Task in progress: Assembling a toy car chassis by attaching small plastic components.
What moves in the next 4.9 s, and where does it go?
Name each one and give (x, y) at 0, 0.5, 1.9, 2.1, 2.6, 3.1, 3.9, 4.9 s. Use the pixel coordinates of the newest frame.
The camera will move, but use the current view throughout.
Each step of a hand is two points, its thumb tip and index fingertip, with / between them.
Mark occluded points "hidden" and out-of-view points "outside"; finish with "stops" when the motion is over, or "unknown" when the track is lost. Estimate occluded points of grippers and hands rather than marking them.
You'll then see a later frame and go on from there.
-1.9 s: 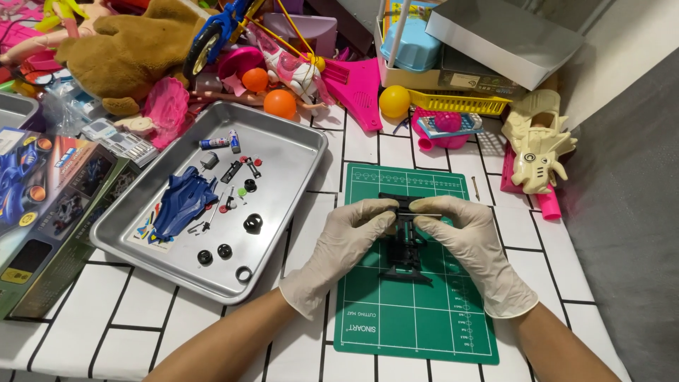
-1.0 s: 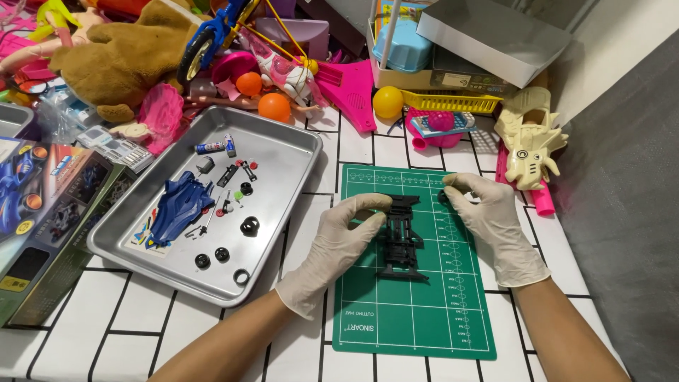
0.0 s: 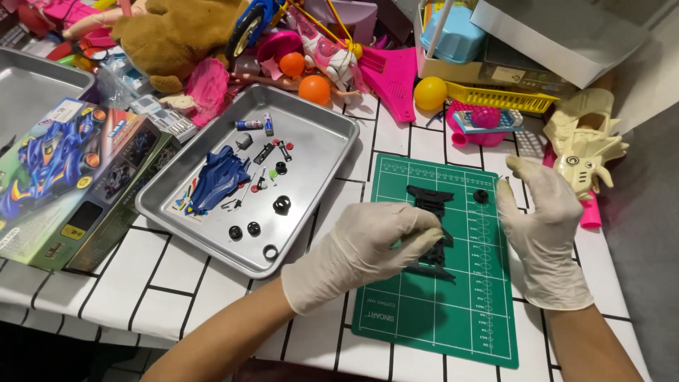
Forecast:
small black wheel hub: (281, 168) (281, 168) hidden hidden hidden (396, 215) hidden (428, 216)
left hand: (439, 235)/(436, 228) (260, 191)/(269, 183) (254, 188)/(245, 182) (251, 191)/(245, 192) (253, 199)/(242, 194) (421, 230)/(417, 222) (421, 205)/(424, 182) (429, 212)/(434, 196)
right hand: (504, 176)/(512, 159) (481, 191)/(479, 180) (480, 193)/(477, 181) (479, 193)/(475, 183) (476, 194)/(474, 184) (442, 218)/(439, 200) (446, 209)/(439, 205) (440, 221)/(434, 217)

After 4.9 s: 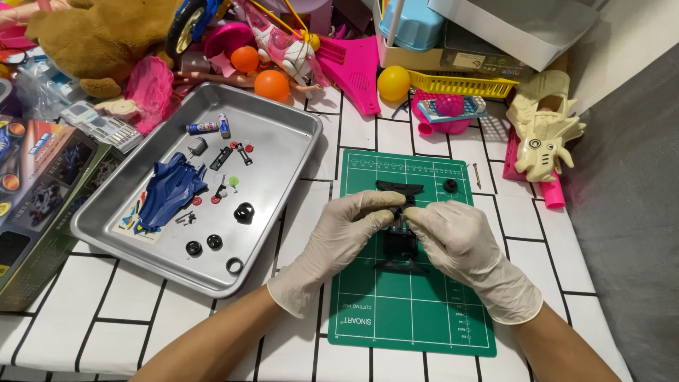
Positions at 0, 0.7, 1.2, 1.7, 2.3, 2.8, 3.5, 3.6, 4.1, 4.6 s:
left hand: (399, 209)/(404, 192) (402, 219)/(407, 198) (398, 220)/(406, 201) (398, 216)/(402, 201) (399, 219)/(406, 203) (399, 220)/(400, 198) (402, 225)/(402, 204) (405, 226)/(405, 204) (396, 217)/(399, 200) (401, 220)/(402, 203)
right hand: (411, 217)/(405, 214) (412, 220)/(400, 218) (409, 217)/(395, 224) (409, 221)/(398, 216) (409, 217)/(394, 223) (407, 214)/(399, 230) stops

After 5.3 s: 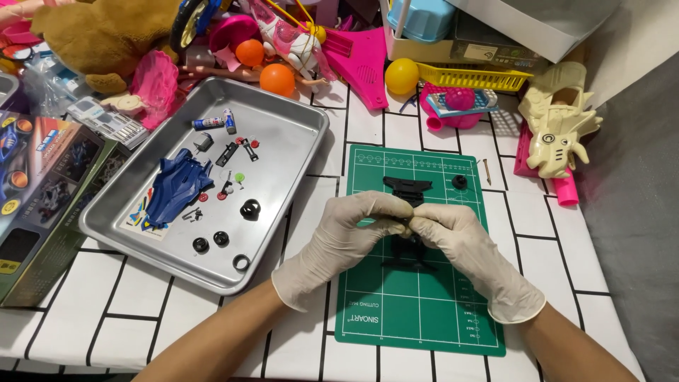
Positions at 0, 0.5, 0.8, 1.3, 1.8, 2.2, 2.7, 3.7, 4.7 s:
black plastic wheel rim: (248, 212) (248, 212) (248, 212) (248, 212) (248, 212) (248, 212) hidden hidden (404, 214)
left hand: (413, 226)/(416, 206) (409, 217)/(411, 196) (405, 214)/(407, 198) (407, 214)/(407, 196) (407, 218)/(410, 199) (392, 215)/(389, 200) (250, 205)/(247, 186) (400, 209)/(408, 195) (401, 218)/(402, 198)
right hand: (414, 220)/(400, 232) (416, 218)/(407, 212) (414, 218)/(409, 218) (412, 218)/(406, 221) (412, 221)/(404, 235) (409, 221)/(401, 227) (415, 213)/(408, 216) (418, 206)/(415, 206) (412, 215)/(411, 218)

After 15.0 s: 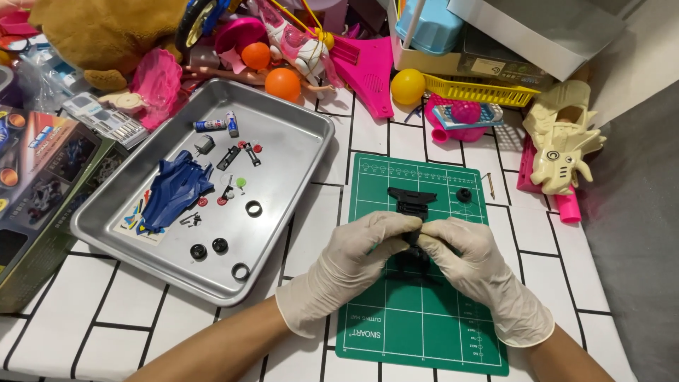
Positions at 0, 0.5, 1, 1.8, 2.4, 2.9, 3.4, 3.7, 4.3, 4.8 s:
black plastic wheel rim: (413, 237) (413, 232) (412, 240) (411, 238) (414, 232) (414, 236) (411, 230) (408, 234) (409, 231) (399, 215)
left hand: (413, 238)/(420, 216) (413, 236)/(417, 214) (414, 246)/(413, 227) (414, 247)/(414, 225) (415, 237)/(420, 215) (411, 239)/(416, 221) (411, 233)/(415, 214) (409, 240)/(411, 223) (413, 234)/(413, 226) (400, 218)/(405, 207)
right hand: (421, 233)/(414, 235) (419, 233)/(416, 233) (418, 240)/(414, 250) (416, 239)/(412, 246) (421, 234)/(417, 235) (419, 236)/(414, 243) (420, 234)/(416, 233) (419, 237)/(413, 241) (417, 239)/(411, 239) (422, 227)/(423, 219)

